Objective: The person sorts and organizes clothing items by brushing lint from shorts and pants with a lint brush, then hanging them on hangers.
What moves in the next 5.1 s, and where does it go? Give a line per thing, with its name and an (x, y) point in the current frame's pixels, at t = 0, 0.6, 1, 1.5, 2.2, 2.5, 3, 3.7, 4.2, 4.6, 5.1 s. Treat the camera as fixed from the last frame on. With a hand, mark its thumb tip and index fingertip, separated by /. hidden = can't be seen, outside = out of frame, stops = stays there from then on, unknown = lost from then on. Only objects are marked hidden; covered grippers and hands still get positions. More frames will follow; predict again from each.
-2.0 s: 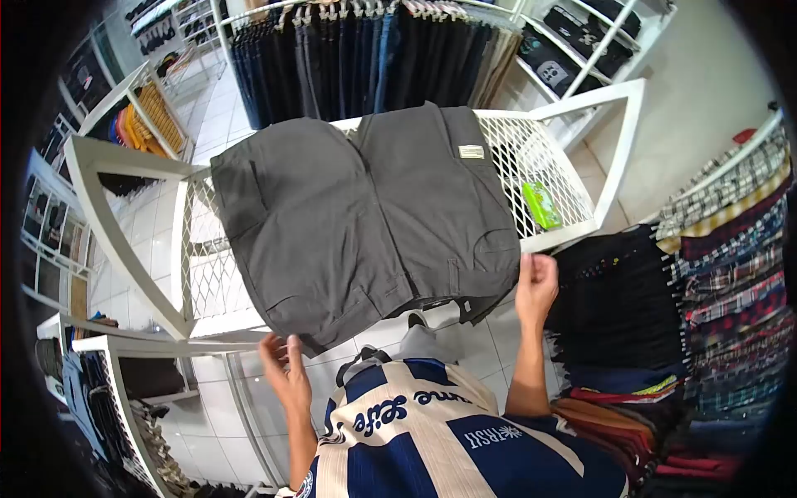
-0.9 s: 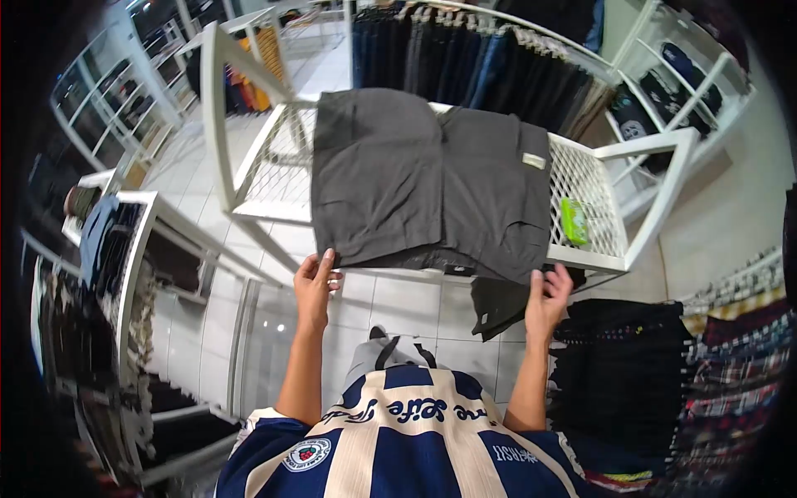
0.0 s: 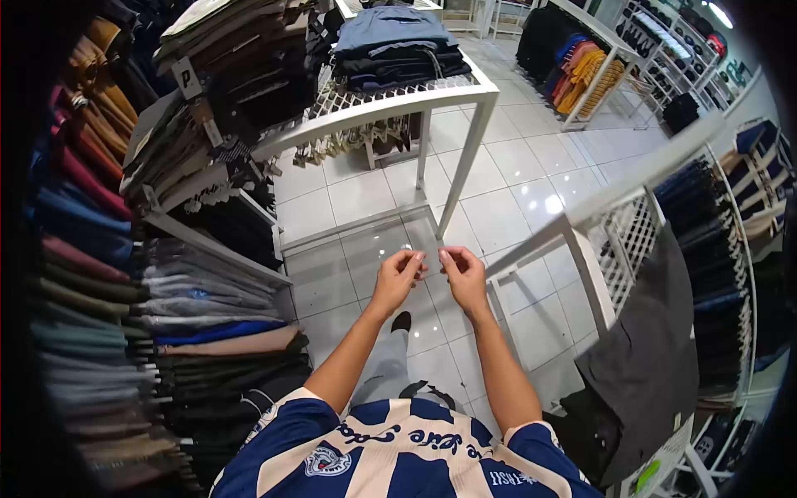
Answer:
black clip hanger: hidden (409, 143) (418, 140) (432, 142) (441, 186) (454, 200) (518, 370) (559, 452) (566, 437) (568, 442) (574, 446)
left hand: (420, 254)/(426, 258) (405, 158)/(400, 141) (412, 156)/(412, 142) (420, 158)/(424, 150) (441, 200)/(440, 191) (439, 231)/(443, 220) (475, 342)/(507, 345) (549, 435)/(571, 447) (556, 385)/(562, 369) (551, 389)/(557, 378) (553, 391)/(558, 383)
right hand: (440, 253)/(439, 250) (409, 135)/(411, 136) (421, 132)/(416, 132) (436, 132)/(430, 132) (431, 236)/(434, 227) (483, 239)/(487, 229) (600, 416)/(606, 396) (565, 496)/(564, 488) (572, 481)/(570, 475) (578, 489)/(577, 483) (587, 490)/(583, 484)

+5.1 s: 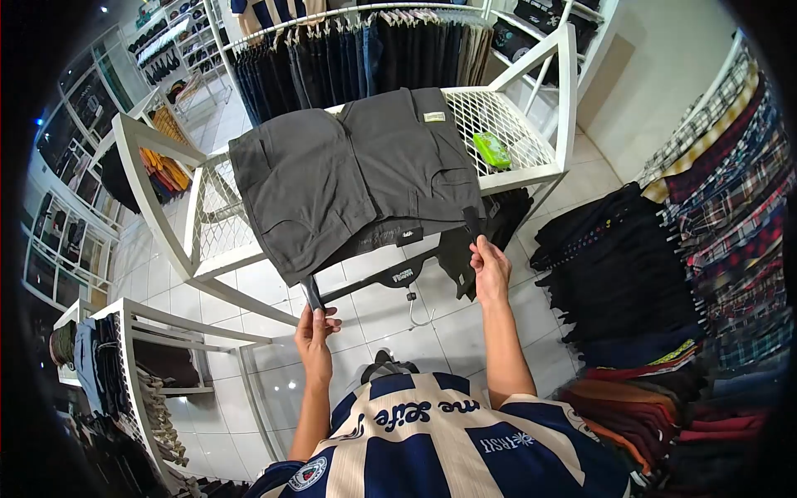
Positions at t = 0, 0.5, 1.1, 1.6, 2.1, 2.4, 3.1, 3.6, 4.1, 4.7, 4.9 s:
dark gray shorts: (357, 174) (357, 174) (357, 174) (353, 173) (352, 173) (353, 173) (358, 177) (355, 169) (334, 178) (274, 280) (274, 309)
black clip hanger: (401, 273) (392, 263) (394, 271) (394, 270) (391, 268) (389, 264) (395, 259) (393, 251) (362, 234) (108, 336) (95, 346)
left hand: (317, 311)/(320, 298) (312, 298)/(320, 293) (315, 302)/(323, 305) (296, 273)/(302, 279) (295, 275)/(300, 279) (297, 279)/(296, 287) (298, 279)/(298, 284) (285, 271)/(278, 270) (205, 300)/(210, 280) (88, 393)/(92, 392) (86, 411)/(77, 391)
right hand: (481, 237)/(476, 240) (467, 250)/(468, 244) (326, 312)/(322, 315) (327, 310)/(327, 316) (323, 306)/(324, 314) (318, 297)/(320, 307) (476, 230)/(471, 234) (476, 202)/(472, 204) (507, 161)/(471, 151) (246, 254)/(310, 237) (225, 269)/(289, 260)

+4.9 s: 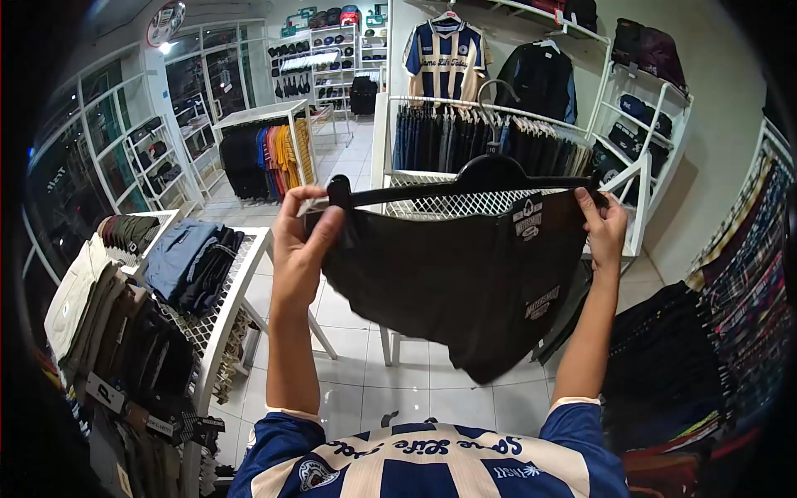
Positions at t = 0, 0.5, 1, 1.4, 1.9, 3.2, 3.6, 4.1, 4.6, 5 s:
dark gray shorts: (458, 280) (458, 377) (500, 370) (528, 363) (528, 300) (544, 323) (546, 322) (539, 305) stops
black clip hanger: (486, 178) (498, 327) (517, 339) (542, 314) (554, 298) (577, 279) (576, 285) (575, 281) hidden hidden
left hand: (346, 217)/(338, 201) (478, 349)/(473, 346) (504, 353)/(509, 354) (552, 324)/(550, 326) (561, 292)/(553, 293) (573, 269)/(573, 271) (573, 273)/(572, 270) (570, 306)/(567, 301) (518, 357)/(508, 355) (409, 405)/(398, 395)
right hand: (576, 190)/(581, 202) (503, 319)/(509, 322) (517, 362)/(522, 347) (552, 344)/(550, 332) (569, 322)/(571, 317) (579, 280)/(583, 275) (579, 287)/(582, 282) (578, 306)/(578, 305) (545, 338)/(542, 337) (442, 377)/(436, 374)

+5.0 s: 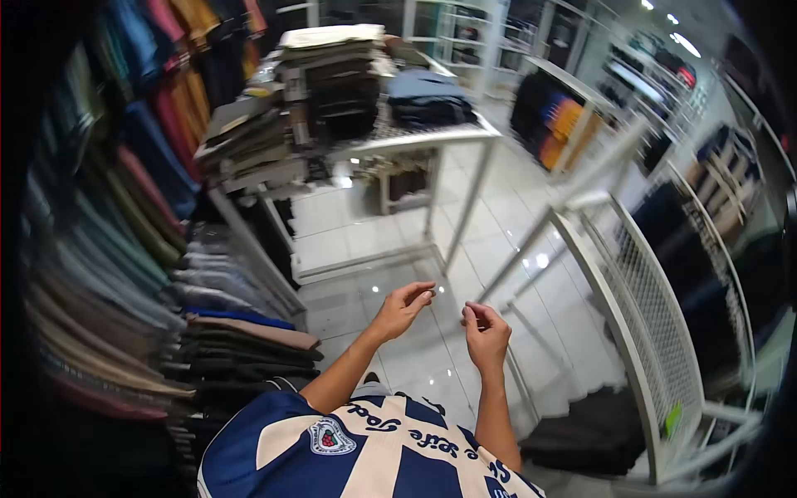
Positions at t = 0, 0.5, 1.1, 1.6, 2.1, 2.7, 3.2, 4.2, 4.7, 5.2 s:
folded olive cargo shorts with tan label: (239, 117) (239, 117) (237, 109) (238, 113) (226, 100) (250, 116) (236, 119) (294, 158) (483, 205) (652, 346)
left hand: (427, 294)/(433, 285) (260, 165)/(262, 158) (256, 134)/(248, 124) (267, 148)/(247, 127) (265, 148)/(245, 128) (228, 139)/(225, 142) (222, 139)/(215, 135) (261, 167)/(255, 165) (436, 177)/(426, 168) (643, 321)/(651, 286)
right hand: (467, 309)/(467, 304) (295, 175)/(294, 171) (257, 120)/(247, 103) (260, 123)/(248, 117) (253, 84)/(250, 83) (276, 112)/(287, 106) (272, 125)/(282, 105) (333, 151)/(339, 143) (488, 265)/(508, 255) (640, 388)/(646, 387)

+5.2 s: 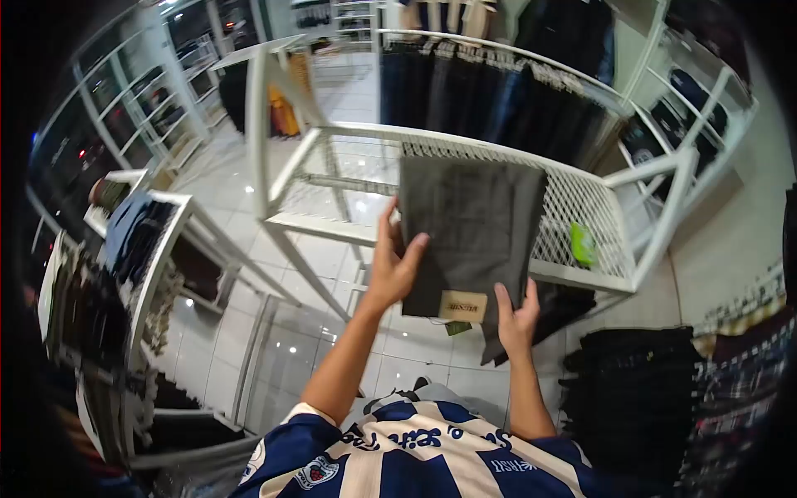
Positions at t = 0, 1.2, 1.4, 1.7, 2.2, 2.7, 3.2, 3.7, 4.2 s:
folded olive cargo shorts with tan label: (467, 237) (474, 205) stops
green lint brush: (582, 244) (508, 168) (499, 173) (436, 164) (511, 172) (544, 182) (497, 202) (530, 150) (481, 190)
left hand: (422, 236)/(394, 194) (440, 226)/(436, 200) stops
right hand: (498, 285)/(507, 272) (500, 184)/(510, 159) (500, 188)/(503, 166) (444, 174)/(442, 151) (506, 188)/(511, 169) (531, 198)/(539, 178) (512, 209)/(518, 186) (515, 166)/(523, 146) (488, 200)/(492, 177)

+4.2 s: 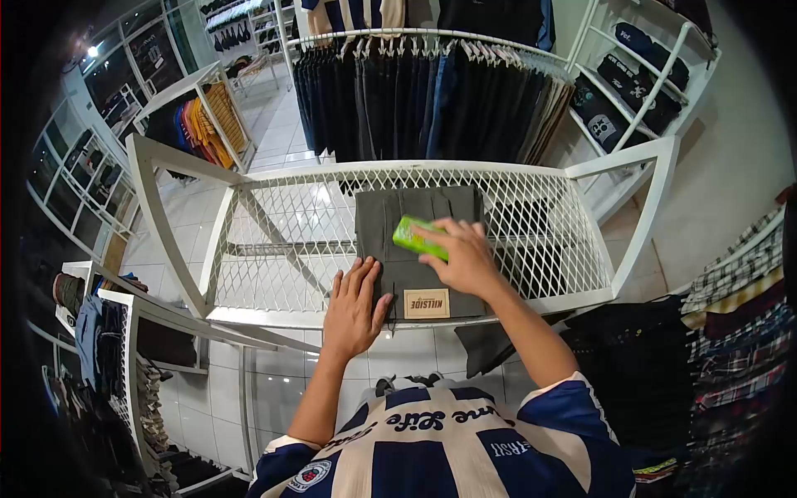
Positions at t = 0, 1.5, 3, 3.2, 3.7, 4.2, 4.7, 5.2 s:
folded olive cargo shorts with tan label: (421, 255) (419, 256) (439, 259) stops
green lint brush: (422, 239) (518, 237) (510, 228) (427, 265) (456, 211) (462, 185) (478, 189) (465, 223)
left hand: (387, 296)/(375, 264) (400, 337)/(393, 288) (405, 288)/(399, 254) (406, 292)/(394, 254) stops
right hand: (433, 246)/(434, 216) (458, 266)/(479, 256) (506, 237)/(519, 213) (430, 284)/(432, 246) (460, 219)/(461, 191) (474, 193)/(468, 173) (463, 210)/(461, 185) (457, 246)/(465, 212)

